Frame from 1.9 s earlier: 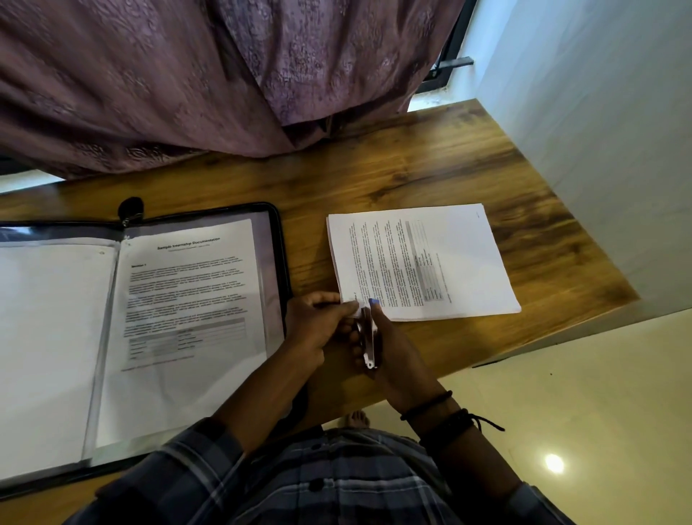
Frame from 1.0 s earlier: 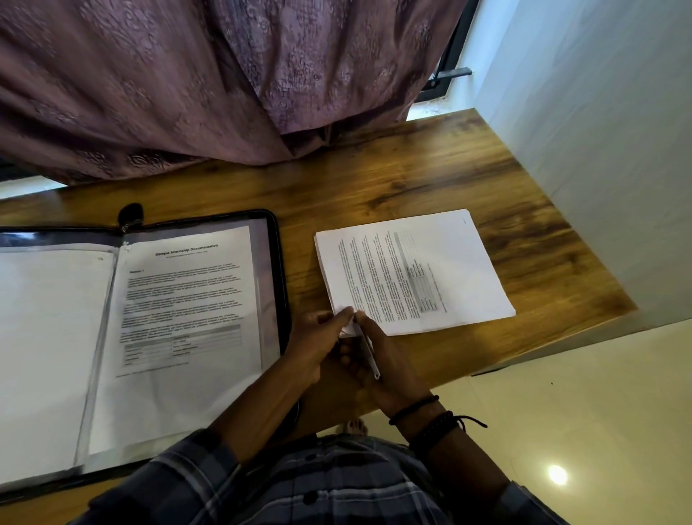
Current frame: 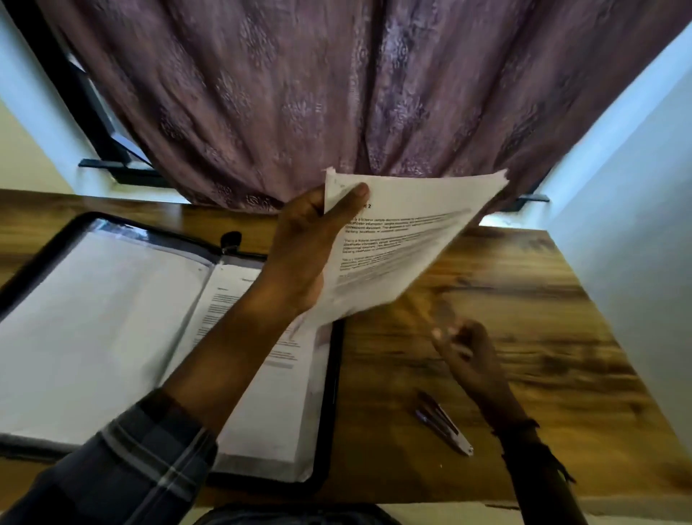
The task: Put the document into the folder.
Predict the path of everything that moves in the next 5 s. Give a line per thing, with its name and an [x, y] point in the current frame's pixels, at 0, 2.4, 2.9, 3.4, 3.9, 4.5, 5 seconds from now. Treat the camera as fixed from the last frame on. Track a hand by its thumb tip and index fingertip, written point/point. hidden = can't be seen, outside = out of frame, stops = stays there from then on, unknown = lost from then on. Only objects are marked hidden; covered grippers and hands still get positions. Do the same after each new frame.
stapled white printed document: [389, 238] hidden hidden [245, 177] [245, 187] [295, 212] [277, 248]
black zip folder: [173, 352] hidden hidden [165, 349] [161, 342] [174, 340] [176, 343]

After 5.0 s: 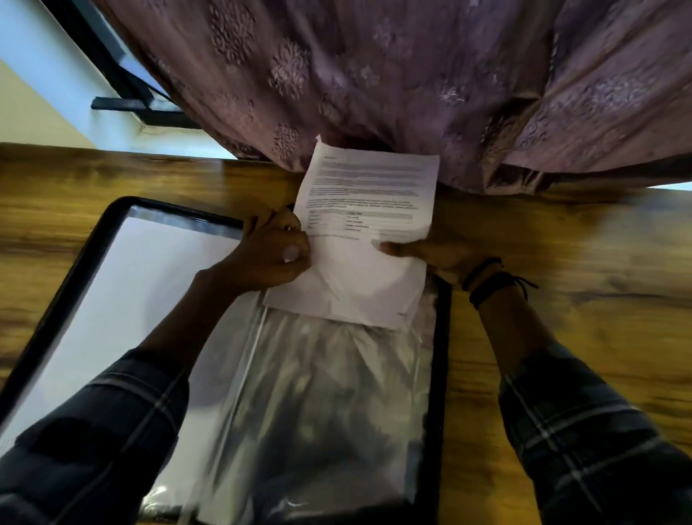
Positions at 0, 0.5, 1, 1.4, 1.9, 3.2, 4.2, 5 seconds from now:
stapled white printed document: [359, 236] [360, 251] [340, 309] [327, 333] [324, 342] [323, 328] hidden hidden
black zip folder: [243, 363] [244, 362] [242, 361] [230, 377] [235, 386] [210, 520] [340, 383] [331, 377]
left hand: [310, 261]/[298, 260] [337, 253]/[330, 252] [336, 255]/[330, 254] [307, 264]/[287, 233] [128, 303]/[67, 283] [100, 415]/[156, 366] [243, 519]/[246, 475] [222, 212]/[235, 237]
right hand: [384, 245]/[380, 216] [403, 228]/[403, 210] [387, 241]/[392, 219] [369, 228]/[382, 253] [361, 251]/[357, 238] [297, 350]/[322, 295] [438, 428]/[447, 406] [266, 255]/[287, 244]

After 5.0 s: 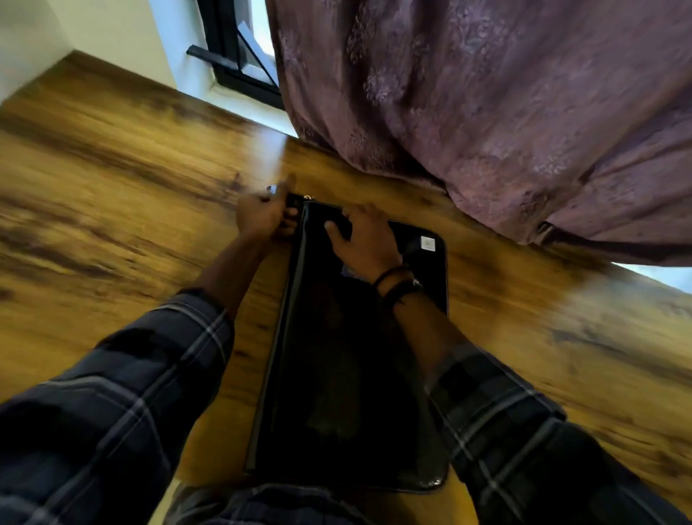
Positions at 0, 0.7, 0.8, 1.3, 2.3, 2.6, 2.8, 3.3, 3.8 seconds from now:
black zip folder: [351, 346] [350, 348] [349, 349] [359, 332] [360, 325] [363, 323] [365, 329] [361, 337] [311, 319]
left hand: [296, 178]/[295, 203] [285, 189]/[291, 200] [284, 190]/[291, 201] [269, 194]/[280, 205] [303, 340]/[269, 308] [300, 335]/[267, 307] [302, 339]/[270, 313] [300, 341]/[272, 322] [242, 311]/[230, 306]
right hand: [327, 225]/[341, 222] [292, 191]/[300, 188] [296, 185]/[304, 184] [442, 242]/[442, 250] [444, 388]/[438, 381] [438, 475]/[436, 481] [391, 489]/[386, 500] [285, 463]/[299, 498] [357, 324]/[368, 335]

